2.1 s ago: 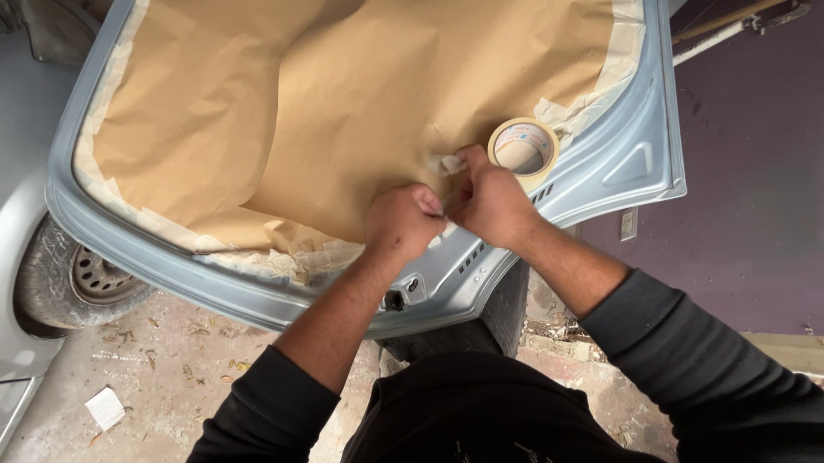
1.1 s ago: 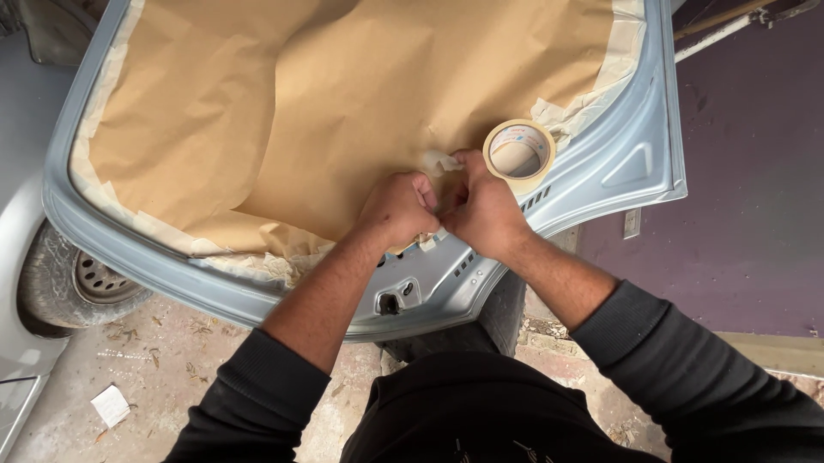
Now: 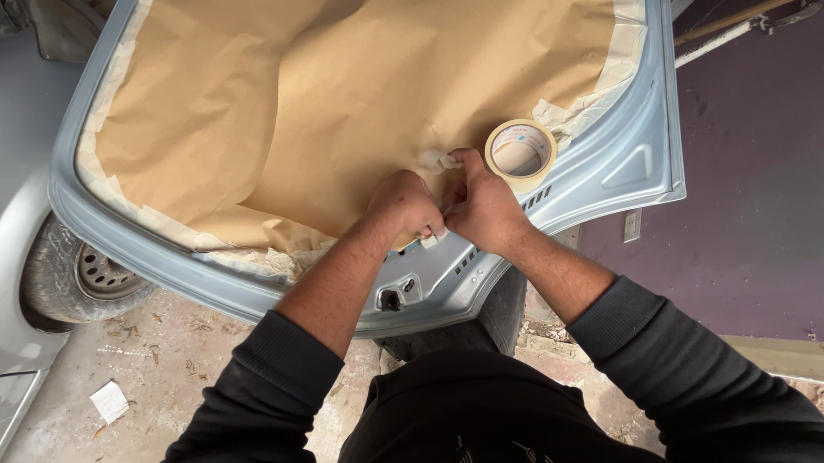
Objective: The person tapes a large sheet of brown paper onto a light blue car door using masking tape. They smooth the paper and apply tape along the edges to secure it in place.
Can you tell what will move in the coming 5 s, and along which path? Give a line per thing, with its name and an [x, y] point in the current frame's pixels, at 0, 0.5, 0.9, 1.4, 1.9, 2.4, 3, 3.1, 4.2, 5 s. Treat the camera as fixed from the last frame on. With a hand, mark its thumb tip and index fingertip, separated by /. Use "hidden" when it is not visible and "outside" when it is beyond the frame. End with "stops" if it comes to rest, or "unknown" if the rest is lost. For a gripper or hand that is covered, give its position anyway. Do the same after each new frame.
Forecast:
strip of masking tape: [436, 235] [449, 214] [439, 232] [443, 219] [447, 217] [447, 209] [455, 207] [458, 207] [472, 207] [472, 207]
short piece of masking tape: [439, 159] [437, 163] [435, 148] [438, 146] [446, 143] [450, 137] [461, 177] [467, 171] [446, 220] [442, 313]
left hand: [432, 233]/[432, 224] [433, 233]/[431, 225] [441, 244]/[441, 217] [417, 240]/[419, 245] [423, 262]/[436, 238] [428, 268]/[439, 235] [439, 274]/[452, 224] [437, 272]/[451, 225] [437, 256]/[435, 226] [441, 321]/[439, 303]
right hand: [453, 220]/[453, 162] [450, 224]/[450, 163] [448, 224]/[455, 154] [451, 225]/[455, 147] [455, 222]/[463, 145] [463, 215]/[467, 135] [488, 228]/[474, 171] [495, 222]/[480, 169] [461, 267]/[466, 202] [470, 311]/[489, 320]

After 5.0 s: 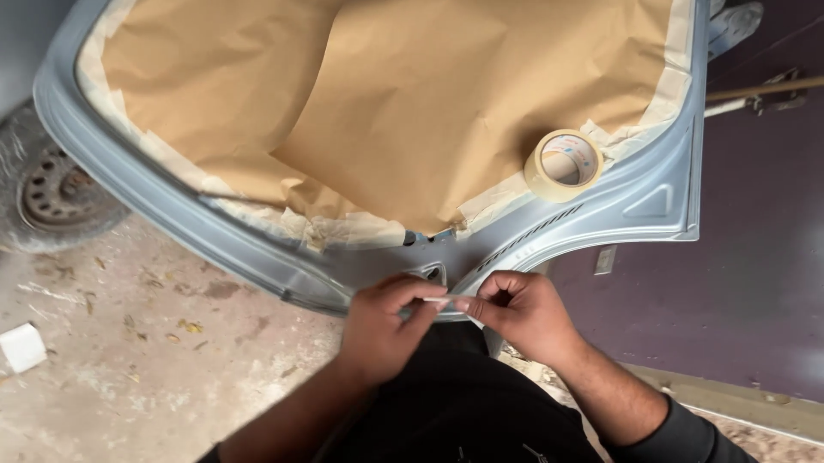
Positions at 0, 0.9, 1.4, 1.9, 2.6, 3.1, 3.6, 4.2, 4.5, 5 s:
short piece of masking tape: [440, 300] [428, 206] [441, 198] [466, 211] [461, 202] [459, 203] [459, 216] stops
left hand: [442, 306]/[442, 287] [407, 203]/[399, 196] [429, 221]/[437, 168] [440, 202]/[437, 190] [446, 200]/[444, 195] [450, 202]/[446, 202] [451, 225]/[447, 222] [441, 217]/[454, 215] [441, 218]/[462, 212] [438, 215]/[453, 203]
right hand: [465, 304]/[482, 316] [465, 218]/[467, 212] [451, 191]/[447, 163] [474, 188]/[478, 179] [472, 196]/[477, 185] [471, 203]/[479, 191] [464, 208]/[459, 207] [494, 218]/[488, 203] [510, 202]/[504, 195] [492, 208]/[474, 183]

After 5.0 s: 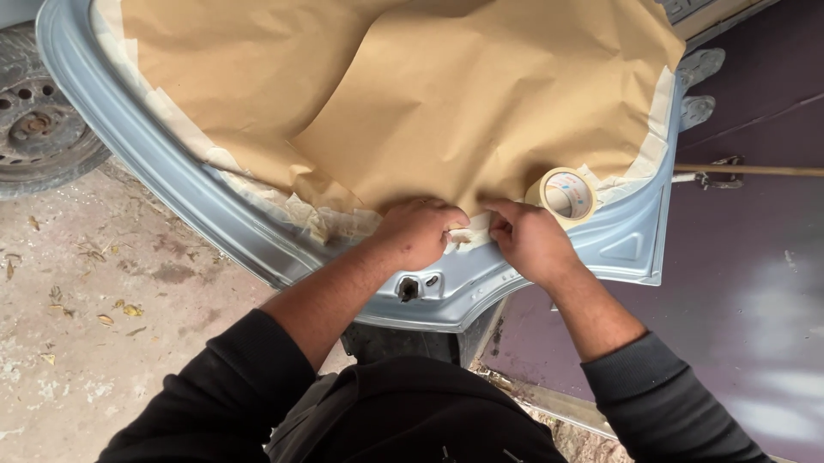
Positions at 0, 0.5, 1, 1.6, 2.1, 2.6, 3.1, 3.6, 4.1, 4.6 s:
short piece of masking tape: [462, 237] [465, 237] [463, 234] [462, 232] [462, 234] [460, 234] [462, 234] [458, 235] [452, 236] [445, 236]
left hand: [447, 234]/[461, 226] [446, 234]/[459, 227] [446, 233]/[459, 225] [443, 234]/[458, 225] [442, 235]/[458, 225] [442, 238]/[458, 227] [436, 236]/[450, 219] [440, 239]/[454, 219] [440, 239]/[448, 241] [426, 231]/[430, 235]
right hand: [500, 237]/[486, 210] [504, 242]/[489, 216] [499, 230]/[497, 210] [495, 240]/[486, 216] [488, 234]/[499, 207] [497, 270]/[499, 212] [486, 268]/[494, 206] [459, 258]/[459, 234] [459, 257]/[453, 244] [457, 266]/[446, 248]

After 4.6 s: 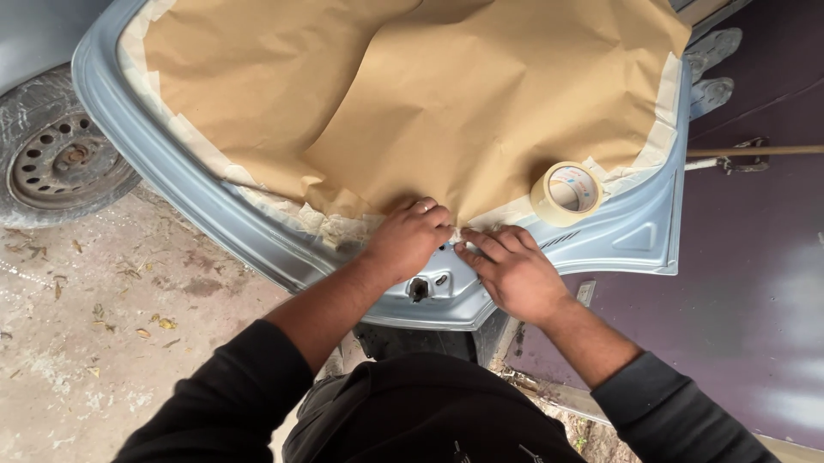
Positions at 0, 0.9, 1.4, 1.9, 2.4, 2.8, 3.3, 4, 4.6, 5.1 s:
masking tape roll: [566, 193] [571, 181] [545, 379] [539, 417] [548, 411] [513, 361] [591, 310] [634, 195] stops
short piece of masking tape: [455, 237] [507, 249] [507, 249] [507, 249] [507, 249] [507, 249] [507, 249] hidden hidden hidden
wide strip of masking tape: hidden hidden hidden hidden hidden [463, 391] [339, 273] [494, 254] [486, 252] [483, 255]
left hand: [439, 230]/[443, 235] [455, 286]/[436, 219] [520, 383]/[514, 349] [471, 386]/[469, 386] [471, 397]/[474, 397] [439, 414]/[448, 410] [292, 275]/[295, 273] [466, 255]/[452, 252] [460, 265]/[451, 257] [459, 269]/[453, 260]
right hand: [471, 263]/[459, 246] [543, 221]/[561, 200] [515, 412]/[515, 389] [536, 446]/[524, 418] [532, 436]/[516, 352] [491, 379]/[478, 331] [582, 331]/[596, 317] [513, 253]/[515, 240] [508, 268]/[505, 243] [503, 269]/[499, 245]

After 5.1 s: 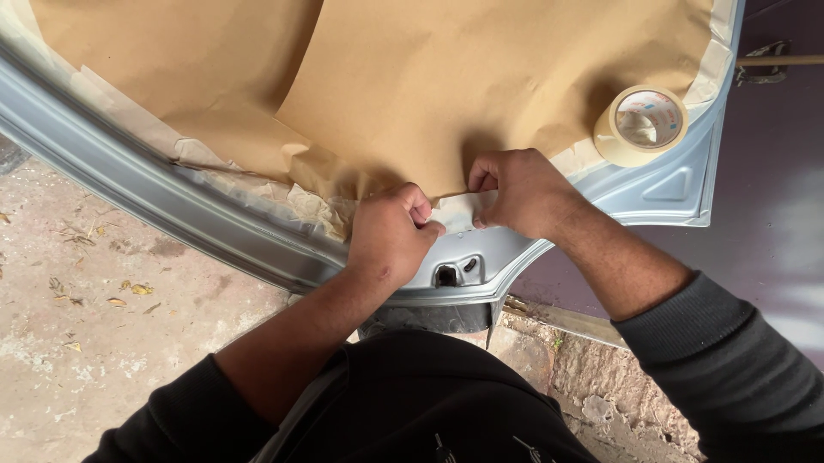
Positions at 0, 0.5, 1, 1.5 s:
right hand: [485, 225]/[477, 198] [486, 225]/[476, 198] [480, 229]/[473, 201] [469, 231]/[472, 203]

